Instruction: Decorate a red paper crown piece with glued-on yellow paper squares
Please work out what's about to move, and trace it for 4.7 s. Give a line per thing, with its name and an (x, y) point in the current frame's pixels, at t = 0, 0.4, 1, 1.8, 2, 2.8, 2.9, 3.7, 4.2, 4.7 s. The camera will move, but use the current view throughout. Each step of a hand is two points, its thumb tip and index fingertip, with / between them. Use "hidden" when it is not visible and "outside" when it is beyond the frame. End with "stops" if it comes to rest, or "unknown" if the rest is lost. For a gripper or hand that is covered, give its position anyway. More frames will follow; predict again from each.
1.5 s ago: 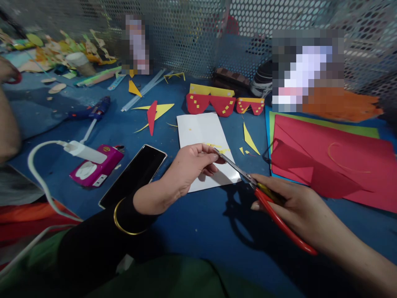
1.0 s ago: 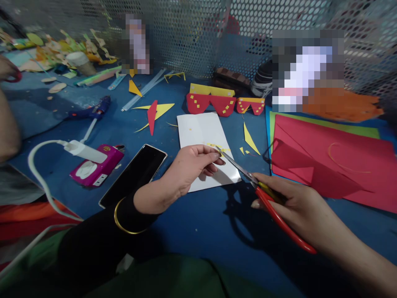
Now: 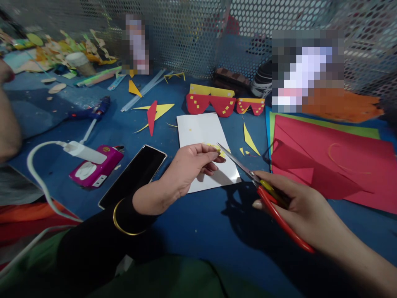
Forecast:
scissors with red and yellow handles: (260, 183) (257, 185) (258, 186) (258, 185) (258, 186) (258, 187) (258, 187) (261, 182) (265, 180) (285, 171)
left hand: (218, 153)/(221, 157) (218, 155)/(222, 160) (218, 155)/(221, 159) (219, 154)/(221, 159) (218, 153)/(220, 160) (218, 154)/(220, 160) (219, 153)/(221, 160) (219, 151)/(225, 160) (225, 154)/(222, 161) (232, 166)/(227, 169)
right hand: (251, 199)/(245, 177) (253, 198)/(243, 180) (252, 199)/(242, 181) (251, 200)/(243, 179) (250, 199)/(242, 179) (249, 201)/(241, 180) (248, 200)/(241, 182) (250, 195)/(246, 180) (253, 194)/(252, 172) (272, 185)/(275, 159)

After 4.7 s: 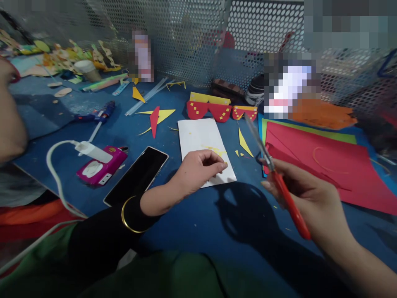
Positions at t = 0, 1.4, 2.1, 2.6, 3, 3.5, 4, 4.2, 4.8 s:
scissors with red and yellow handles: (273, 169) (335, 270) (311, 246) (312, 247) (314, 250) (318, 249) (315, 248) (315, 248) (320, 242)
left hand: (228, 165)/(224, 168) (198, 157)/(199, 153) (218, 171)/(207, 148) (222, 177)/(212, 150) (226, 177)/(215, 147) (232, 182)/(224, 153) (226, 190)/(220, 158) (226, 183)/(215, 151) (254, 180)/(248, 160)
right hand: (262, 181)/(265, 159) (292, 243)/(292, 212) (284, 242)/(284, 214) (283, 240)/(282, 212) (284, 243)/(283, 214) (287, 241)/(284, 214) (285, 242)/(283, 213) (287, 241)/(284, 213) (289, 231)/(295, 203)

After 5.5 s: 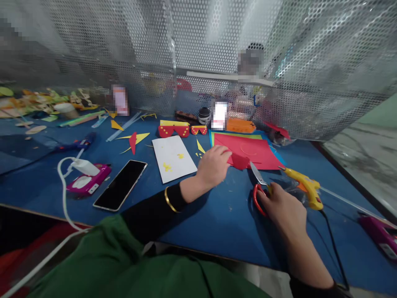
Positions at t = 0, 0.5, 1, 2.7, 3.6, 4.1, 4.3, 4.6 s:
red paper crown piece: (238, 160) (238, 159) (209, 167) (201, 183) stops
yellow hot glue gun: (305, 183) (305, 183) (305, 183) (304, 182) (297, 185) (290, 188) (261, 172) (250, 181)
left hand: (228, 163)/(231, 156) (232, 158)/(233, 162) (209, 165)/(205, 166) (210, 168)/(209, 169) (209, 169)/(209, 171) (208, 169)/(210, 169) (209, 170)/(210, 170) (207, 166)/(208, 168)
right hand: (259, 187)/(268, 190) (257, 186)/(263, 189) (237, 159)/(231, 163) (304, 193)/(313, 214) unknown

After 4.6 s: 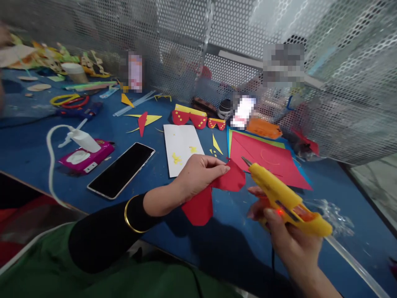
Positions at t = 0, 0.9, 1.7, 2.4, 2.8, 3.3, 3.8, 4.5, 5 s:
yellow hot glue gun: (285, 201) (267, 202) (267, 203) stops
right hand: (261, 205)/(253, 194) (251, 205)/(248, 201) (250, 205)/(249, 202) (249, 204)/(250, 204) (249, 205)/(251, 205) stops

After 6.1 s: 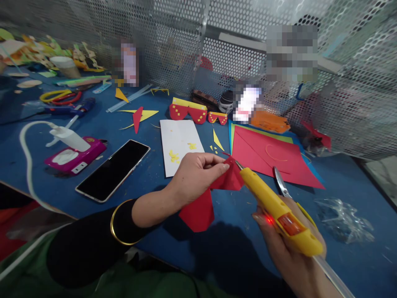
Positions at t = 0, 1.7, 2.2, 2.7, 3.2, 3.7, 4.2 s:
red paper crown piece: (210, 190) (206, 179) (185, 160) (149, 142) (151, 145) (153, 149) (165, 154)
yellow hot glue gun: (280, 213) hidden (355, 209) (326, 195) stops
small yellow paper square: hidden hidden hidden hidden hidden (178, 165) (211, 146)
left hand: (231, 166)/(231, 173) (234, 154)/(229, 153) (203, 129)/(202, 129) (154, 112)/(156, 115) (156, 119)/(162, 122) (161, 121)/(165, 124) (179, 129)/(180, 131)

